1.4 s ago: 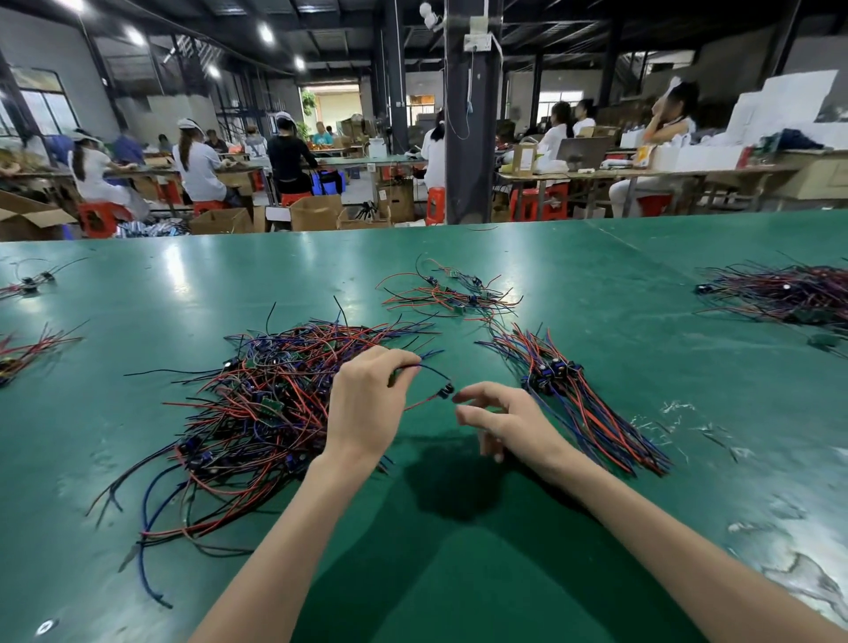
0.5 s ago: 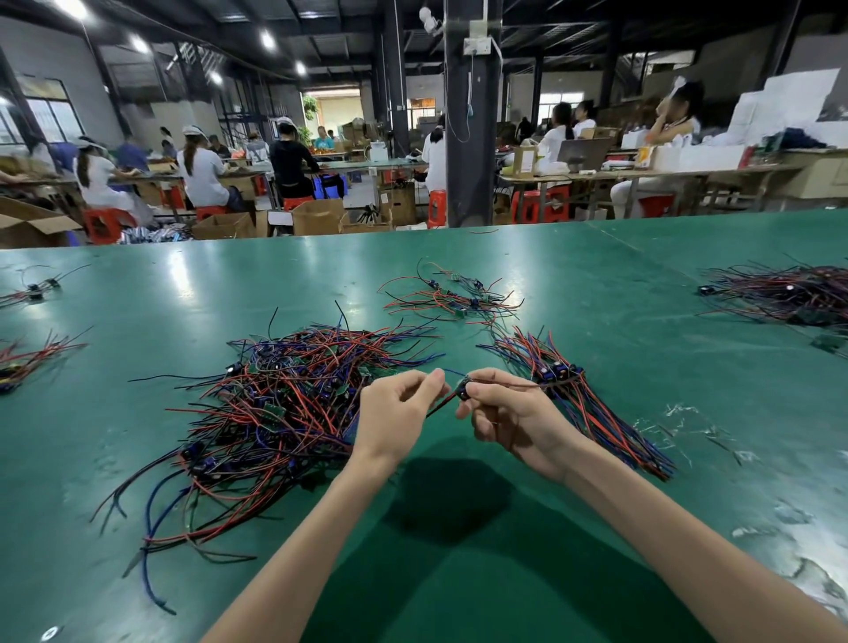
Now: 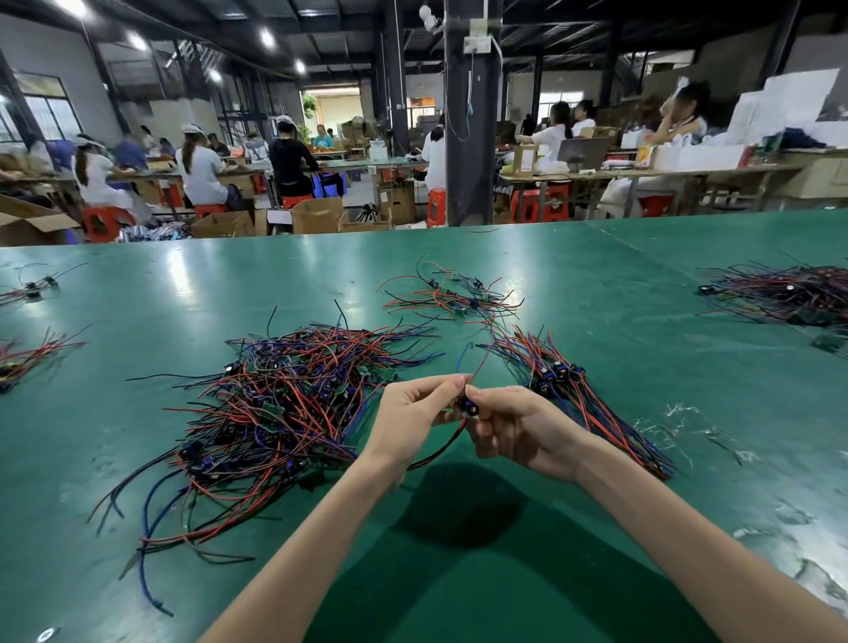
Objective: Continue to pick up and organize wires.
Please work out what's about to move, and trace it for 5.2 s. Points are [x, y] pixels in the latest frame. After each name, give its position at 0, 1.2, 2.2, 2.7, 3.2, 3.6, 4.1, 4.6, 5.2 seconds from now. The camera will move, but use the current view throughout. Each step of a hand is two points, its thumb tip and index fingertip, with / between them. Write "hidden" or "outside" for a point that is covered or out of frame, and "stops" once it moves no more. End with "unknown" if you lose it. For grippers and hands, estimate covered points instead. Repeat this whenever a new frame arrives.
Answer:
small circuit module with red, blue and black wires: [468, 404] [471, 407] [474, 431] [473, 439] [477, 444] [474, 454] [474, 455] [473, 455] [470, 449]
left hand: [458, 380]/[473, 378] [463, 396]/[461, 396] [463, 396]/[459, 402] [458, 391]/[454, 399] [465, 400]/[452, 409] [458, 401]/[444, 411] [423, 377]/[411, 387] [401, 365]/[390, 386] [404, 348]/[397, 365]
right hand: [462, 393]/[459, 411] [461, 389]/[459, 432] [458, 415]/[454, 426] [453, 419]/[452, 440] [461, 422]/[468, 438] [456, 434]/[462, 451] [454, 437]/[457, 456] stops

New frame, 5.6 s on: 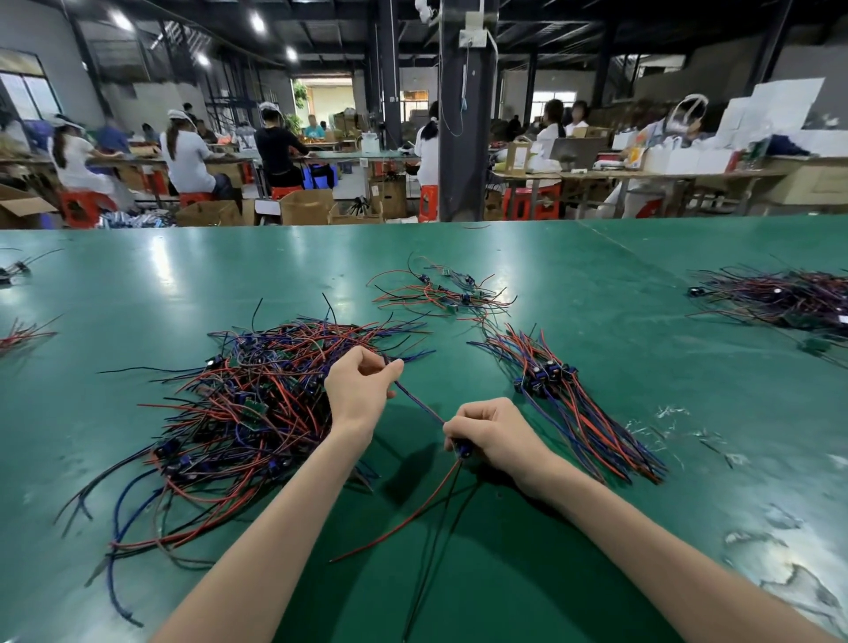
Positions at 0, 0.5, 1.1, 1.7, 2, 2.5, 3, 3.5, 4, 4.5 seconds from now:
small circuit module with red, blue and black wires: [462, 448] [463, 451] [460, 456] [455, 455] [448, 473] [444, 468] [459, 439] [454, 456] [462, 454] [460, 474]
left hand: [399, 358]/[384, 370] [383, 350]/[372, 365] [373, 347]/[365, 364] [370, 342]/[356, 355] [384, 344]/[373, 356] [381, 337]/[382, 347] [460, 394]/[459, 398] [384, 348]/[381, 355] [377, 341]/[376, 350] [384, 341]/[387, 356]
right hand: [444, 432]/[449, 448] [443, 434]/[448, 453] [438, 439]/[442, 459] [436, 438]/[446, 456] [424, 455]/[436, 470] [426, 444]/[427, 461] [445, 413]/[450, 435] [434, 436]/[451, 454] [444, 436]/[450, 455] [436, 455]/[450, 468]

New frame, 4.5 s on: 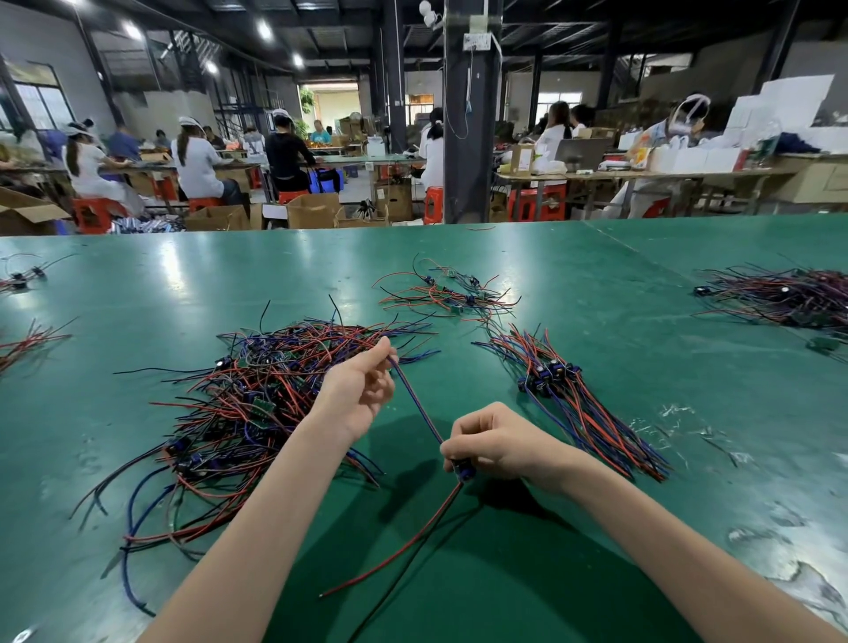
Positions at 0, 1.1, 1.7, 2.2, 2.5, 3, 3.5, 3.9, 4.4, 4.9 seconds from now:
small circuit module with red, blue and black wires: [465, 471] [464, 469] [486, 407] [486, 401] [494, 379] [495, 379] [524, 361] [538, 359] stops
left hand: [390, 340]/[393, 355] [393, 350]/[391, 366] [437, 361]/[456, 388] [480, 403]/[493, 408] [486, 404]/[502, 408] [492, 406]/[504, 413] [524, 423]/[534, 429] [553, 443]/[560, 461] [566, 459]/[592, 471] [568, 450]/[573, 484]
right hand: [441, 452]/[455, 464] [439, 451]/[455, 467] [476, 381]/[475, 403] [474, 380]/[469, 384] [478, 386]/[478, 377] [475, 394]/[477, 374] [506, 377]/[509, 357] [519, 373]/[527, 353] stops

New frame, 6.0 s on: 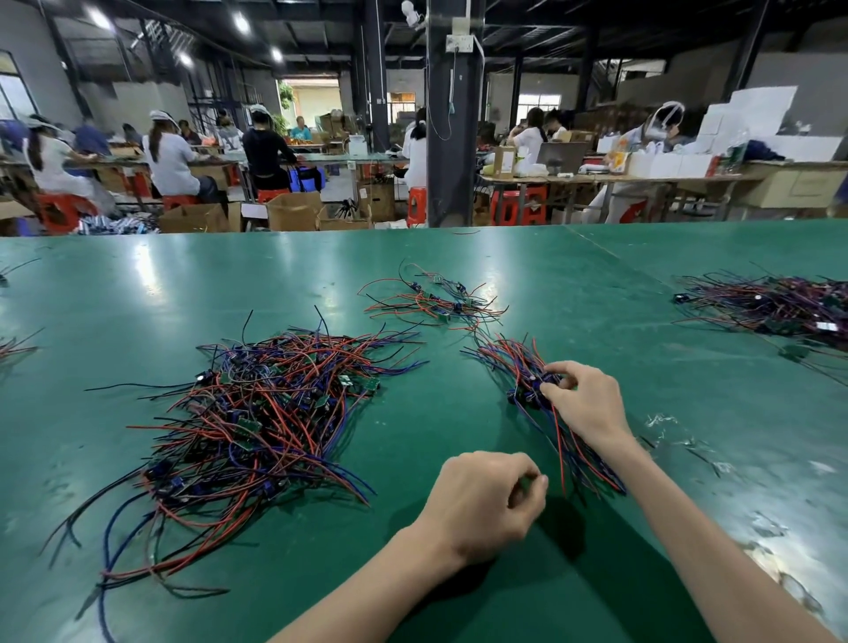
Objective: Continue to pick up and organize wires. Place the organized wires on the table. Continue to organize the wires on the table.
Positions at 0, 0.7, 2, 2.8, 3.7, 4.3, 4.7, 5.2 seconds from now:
small circuit module with red, blue and black wires: hidden hidden [484, 405] [521, 368] [462, 434] [454, 429] [451, 441] [464, 446]
left hand: [545, 476]/[536, 482] [346, 409]/[355, 413] [462, 432]/[477, 434] [428, 456]/[421, 453] [459, 417]/[470, 420] [442, 403]/[435, 404] [451, 408]/[449, 410] [459, 413]/[452, 416]
right hand: [544, 383]/[541, 370] [503, 399]/[500, 380] [479, 400]/[478, 405] [523, 362]/[522, 365] [458, 423]/[459, 426] [453, 417]/[454, 426] [441, 427]/[438, 443] [451, 435]/[449, 451]

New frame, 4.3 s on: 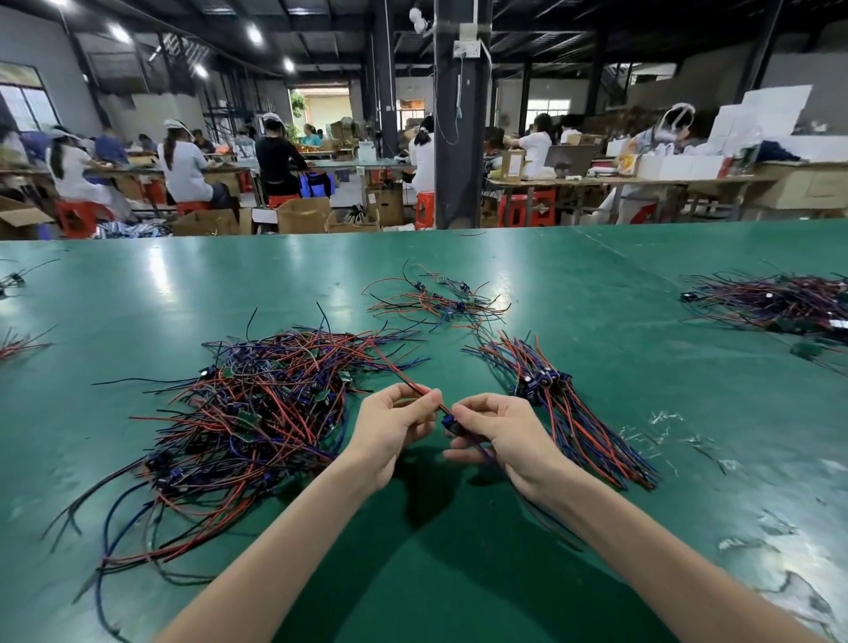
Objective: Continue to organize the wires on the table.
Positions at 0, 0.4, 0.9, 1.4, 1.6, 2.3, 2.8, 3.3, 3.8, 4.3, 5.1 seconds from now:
small circuit module with red, blue and black wires: [452, 423] [448, 434] [461, 439] [456, 443] [452, 445] [447, 455] [443, 459] [451, 440] [472, 407] [450, 392] [433, 386]
left hand: [440, 397]/[433, 398] [449, 402]/[447, 404] [457, 407]/[450, 410] [440, 386]/[431, 408] [434, 385]/[424, 404] [377, 360]/[373, 377] [364, 351]/[369, 367] [422, 378]/[428, 392] [466, 422]/[477, 424] [466, 416]/[461, 418] [454, 400]/[449, 404]
right hand: [451, 411]/[451, 419] [438, 420]/[434, 436] [449, 428]/[445, 444] [444, 427]/[445, 450] [441, 429]/[443, 450] [436, 441]/[438, 461] [428, 443]/[436, 467] [439, 422]/[441, 446] [465, 387]/[456, 408] [455, 387]/[451, 408] [441, 415]/[436, 428]

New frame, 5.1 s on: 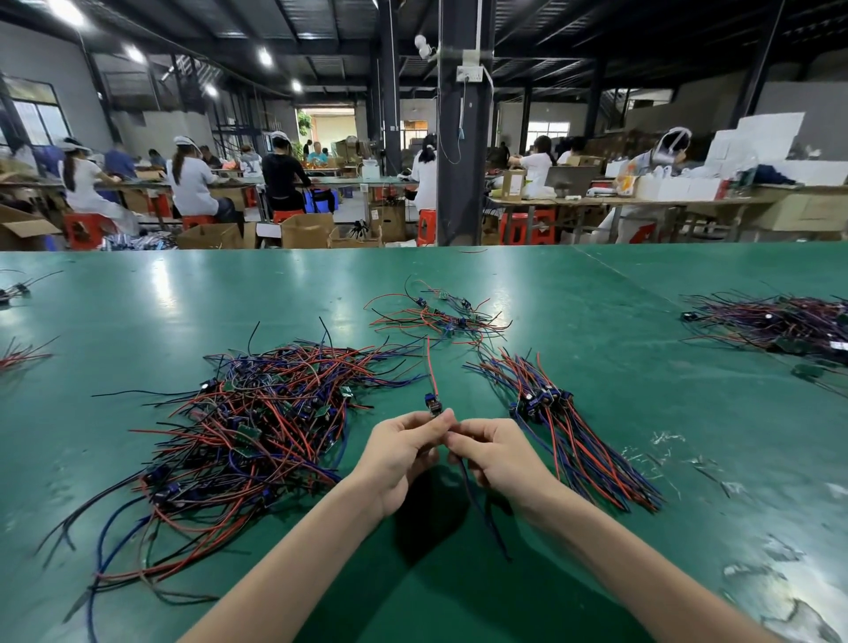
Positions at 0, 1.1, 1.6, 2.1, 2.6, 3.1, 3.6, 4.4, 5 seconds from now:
small circuit module with red, blue and black wires: [433, 403] [428, 402] [421, 399] [391, 391] [388, 392] [395, 391] [440, 399] [540, 404] hidden
left hand: [454, 417]/[449, 421] [447, 411]/[440, 428] [437, 409]/[431, 421] [408, 395]/[404, 405] [402, 392]/[400, 404] [413, 392]/[412, 404] [460, 409]/[459, 422] [457, 438]/[471, 427] [341, 419]/[339, 404]
right hand: [441, 433]/[436, 446] [434, 453]/[436, 459] [425, 468]/[426, 470] [402, 506]/[407, 507] [416, 503]/[412, 497] [434, 470]/[430, 494] [446, 443]/[448, 444] [551, 406]/[553, 410] [468, 433]/[470, 433]

